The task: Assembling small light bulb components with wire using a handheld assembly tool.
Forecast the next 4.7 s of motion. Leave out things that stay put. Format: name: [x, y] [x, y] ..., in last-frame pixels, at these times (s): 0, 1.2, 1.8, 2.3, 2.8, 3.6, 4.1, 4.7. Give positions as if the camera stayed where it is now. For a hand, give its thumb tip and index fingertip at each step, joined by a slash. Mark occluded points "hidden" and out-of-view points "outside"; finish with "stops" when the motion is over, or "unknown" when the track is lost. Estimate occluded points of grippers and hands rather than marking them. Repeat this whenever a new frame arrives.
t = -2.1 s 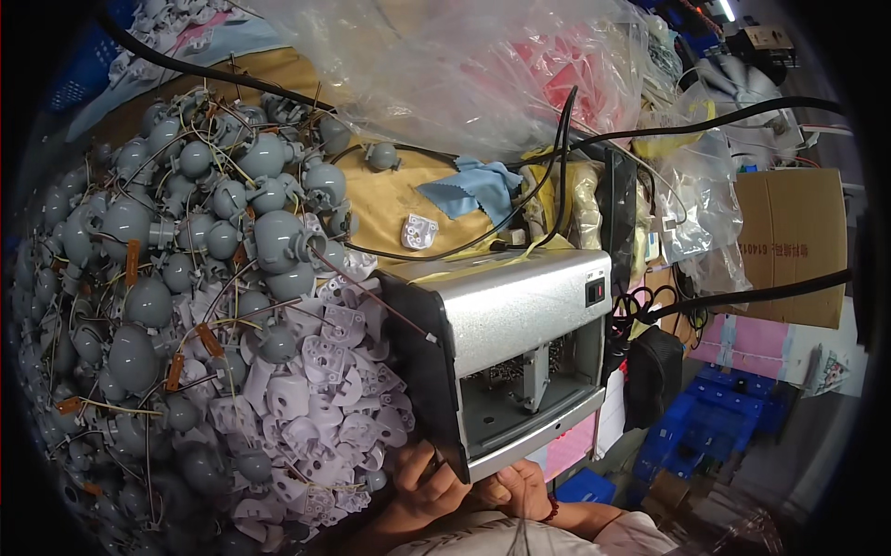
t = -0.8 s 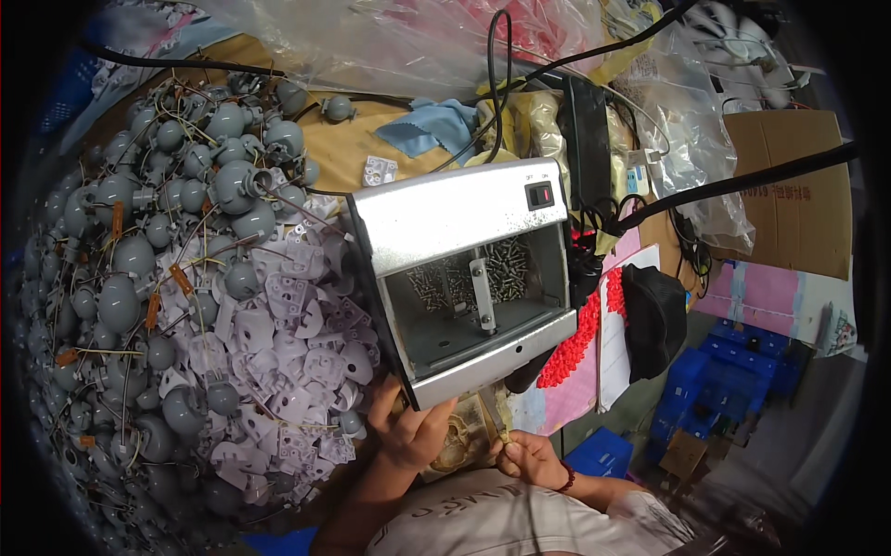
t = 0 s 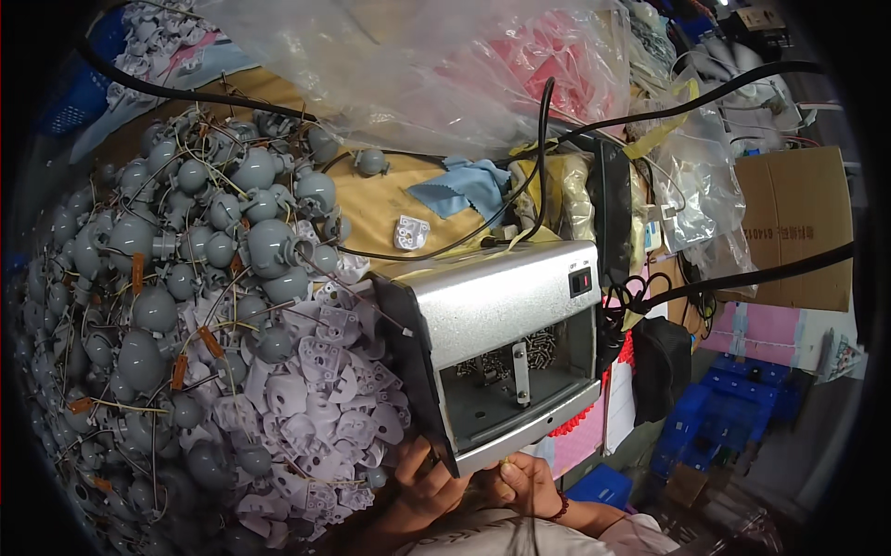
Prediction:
small red-handled screwdriver: hidden [512, 473] [515, 479] [517, 484] [677, 463] [604, 446] [656, 436] [587, 447]
right hand: [502, 469]/[479, 465] [511, 485]/[492, 482] [521, 466]/[498, 464] [518, 497]/[502, 502] [703, 498]/[674, 506] [526, 455]/[526, 433] [559, 453]/[556, 433] [528, 452]/[540, 434]

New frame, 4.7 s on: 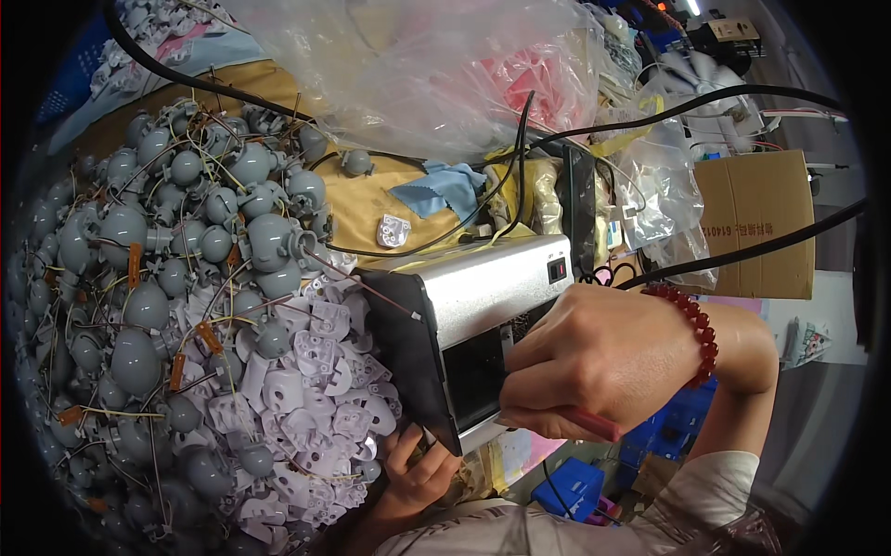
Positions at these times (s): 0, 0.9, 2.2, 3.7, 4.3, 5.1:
small red-handled screwdriver: [578, 417] [507, 433] [603, 367] [659, 345] [633, 265] [633, 265]
left hand: [455, 445]/[452, 446] [455, 445]/[456, 445] [456, 446]/[458, 443] [398, 487]/[410, 481] [360, 529]/[359, 525] [394, 494]/[392, 492]
right hand: [525, 427]/[533, 409] [474, 410]/[504, 391] [486, 391]/[496, 385] [656, 346]/[658, 324] [594, 235]/[588, 215] [541, 396]/[540, 390]

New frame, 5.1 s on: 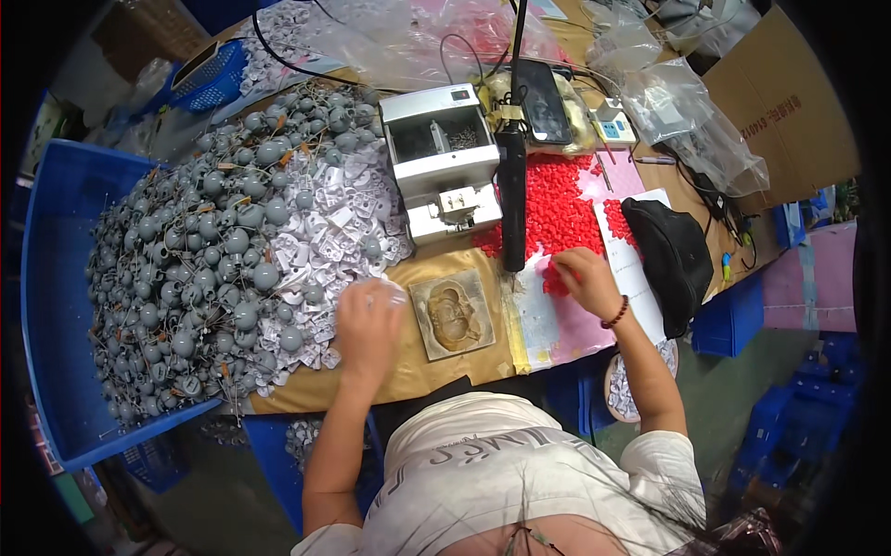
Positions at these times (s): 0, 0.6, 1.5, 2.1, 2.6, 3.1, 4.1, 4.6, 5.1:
white plastic housing: [394, 293] [446, 311] [446, 311] [448, 309] [448, 309] [448, 309] [448, 309] [448, 309] hidden
gray bulb pair with wire: hidden hidden [260, 192] [407, 344] [429, 352] [433, 343] [460, 308] [449, 305] [441, 307]
small red plastic insert: hidden [544, 249] [450, 309] [443, 311] [443, 311] hidden hidden hidden hidden
left hand: [399, 310]/[391, 294] [430, 313]/[427, 287] [281, 216]/[274, 193] [424, 350]/[410, 323] [435, 357]/[425, 340] [434, 352]/[432, 334] [446, 340]/[447, 314] stops
right hand: [563, 270]/[559, 262] [551, 253]/[543, 246] [456, 325]/[452, 315] [453, 357]/[436, 324] [469, 325]/[456, 312] [467, 332]/[450, 314] [497, 302]/[500, 284] [478, 300]/[467, 281] [448, 312]/[456, 285]

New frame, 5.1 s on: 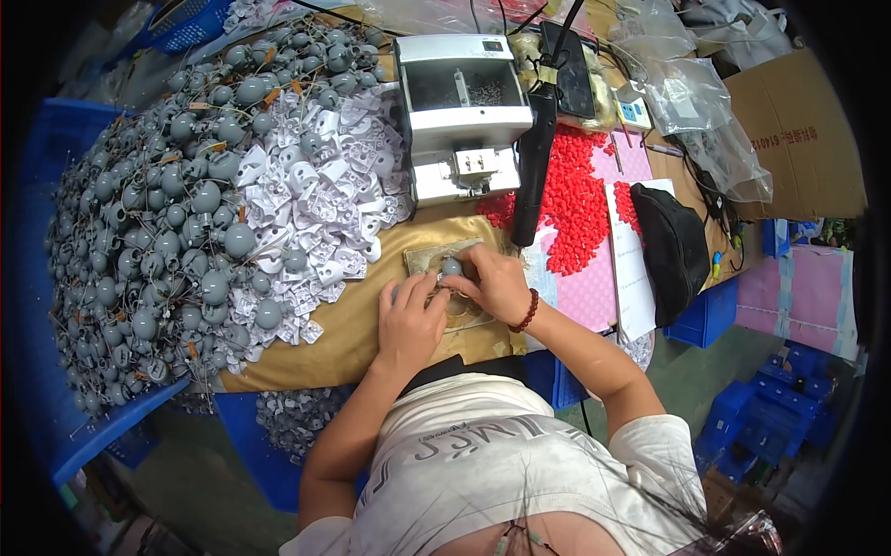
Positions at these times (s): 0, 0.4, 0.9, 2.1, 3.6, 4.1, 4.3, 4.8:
black corded electric screwdriver: [533, 167] [533, 167] [644, 140] [539, 255] [534, 154] stops
white plastic housing: hidden hidden hidden hidden [454, 288] [318, 408] hidden hidden
gray bulb pair with wire: [440, 278] [440, 278] [444, 271] [444, 274] [454, 281] [307, 413] hidden hidden
white plastic housing: hidden hidden hidden hidden hidden hidden [308, 330] [328, 310]
left hand: [440, 308]/[444, 288] [449, 292]/[448, 270] [449, 292]/[449, 270] [451, 290]/[450, 268] [451, 297]/[448, 278] [320, 404]/[314, 387] [322, 357]/[308, 345] [346, 317]/[332, 312]
right hand: [447, 285]/[458, 254] [520, 195]/[547, 161] [543, 147]/[591, 97] [464, 276]/[486, 207] [460, 265]/[460, 259] [494, 265]/[484, 261] [508, 280]/[504, 275] [537, 231]/[540, 227]

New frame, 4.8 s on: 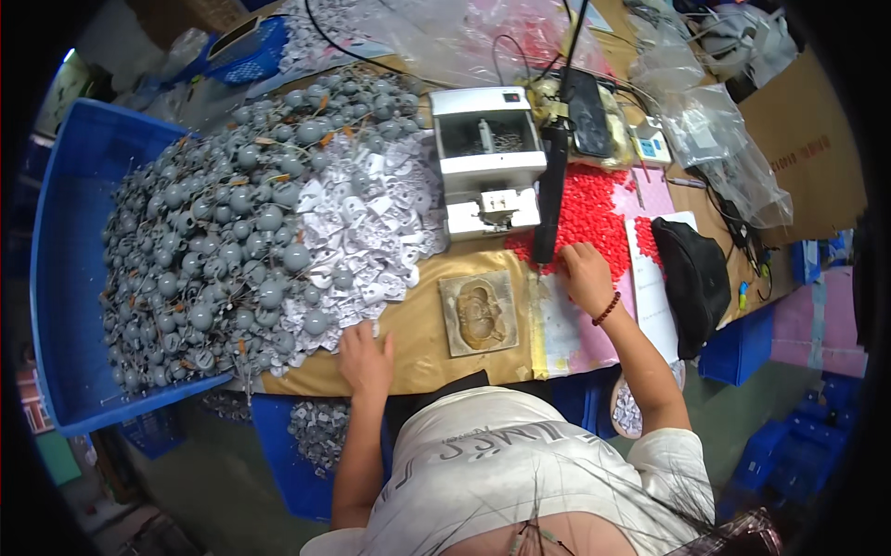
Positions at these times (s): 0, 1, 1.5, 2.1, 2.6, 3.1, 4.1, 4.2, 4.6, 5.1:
white plastic housing: [369, 328] [475, 309] stops
small red plastic insert: [568, 253] [480, 308] [479, 311] [477, 311] [474, 312] [474, 312] [474, 312] [474, 312] [474, 312] hidden
gray bulb pair with wire: hidden hidden [286, 206] [375, 236] [390, 238] [385, 223] [446, 211] [419, 299] [460, 342] [468, 338]
left hand: [385, 336]/[373, 329] [292, 216]/[286, 202] [268, 148]/[270, 154] [428, 290]/[422, 273] [375, 233]/[372, 218] [357, 252]/[364, 246] [344, 226]/[324, 179] [445, 311]/[412, 226] [464, 351]/[457, 324] [470, 351]/[468, 323]
right hand: [562, 265]/[564, 261] [486, 323]/[480, 314] [487, 323]/[486, 301] [408, 236]/[390, 222] [418, 239]/[410, 230] [411, 203]/[403, 195] [469, 215]/[456, 204] [458, 281]/[443, 260] [493, 332]/[477, 318] [494, 330]/[481, 313]

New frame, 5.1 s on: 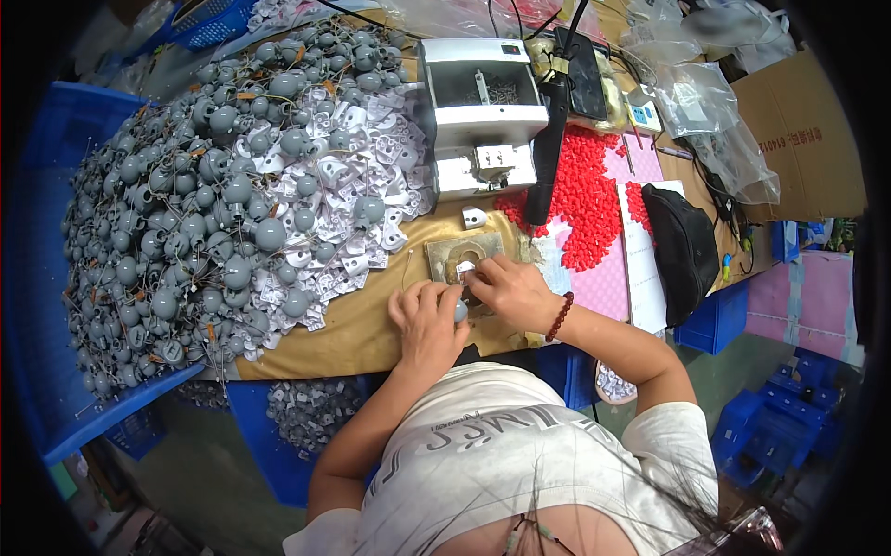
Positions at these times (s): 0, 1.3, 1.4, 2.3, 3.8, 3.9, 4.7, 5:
black corded electric screwdriver: [547, 150] [547, 150] [547, 150] [547, 150] [547, 150] [547, 150] [642, 118] [551, 82]
gray bulb pair with wire: [458, 307] [473, 271] [470, 270] [464, 268] [461, 255] [462, 255] [469, 261] [468, 261]
left hand: [459, 321]/[457, 290] [459, 307]/[464, 284] [458, 307]/[464, 284] [462, 297]/[463, 288] [465, 285]/[465, 265] stops
right hand: [485, 297]/[471, 279] [487, 278]/[480, 249] [481, 282]/[476, 253] [468, 274]/[456, 256] [474, 269]/[456, 238] [475, 268]/[458, 238] [546, 137]/[578, 93] [495, 112]/[511, 72]

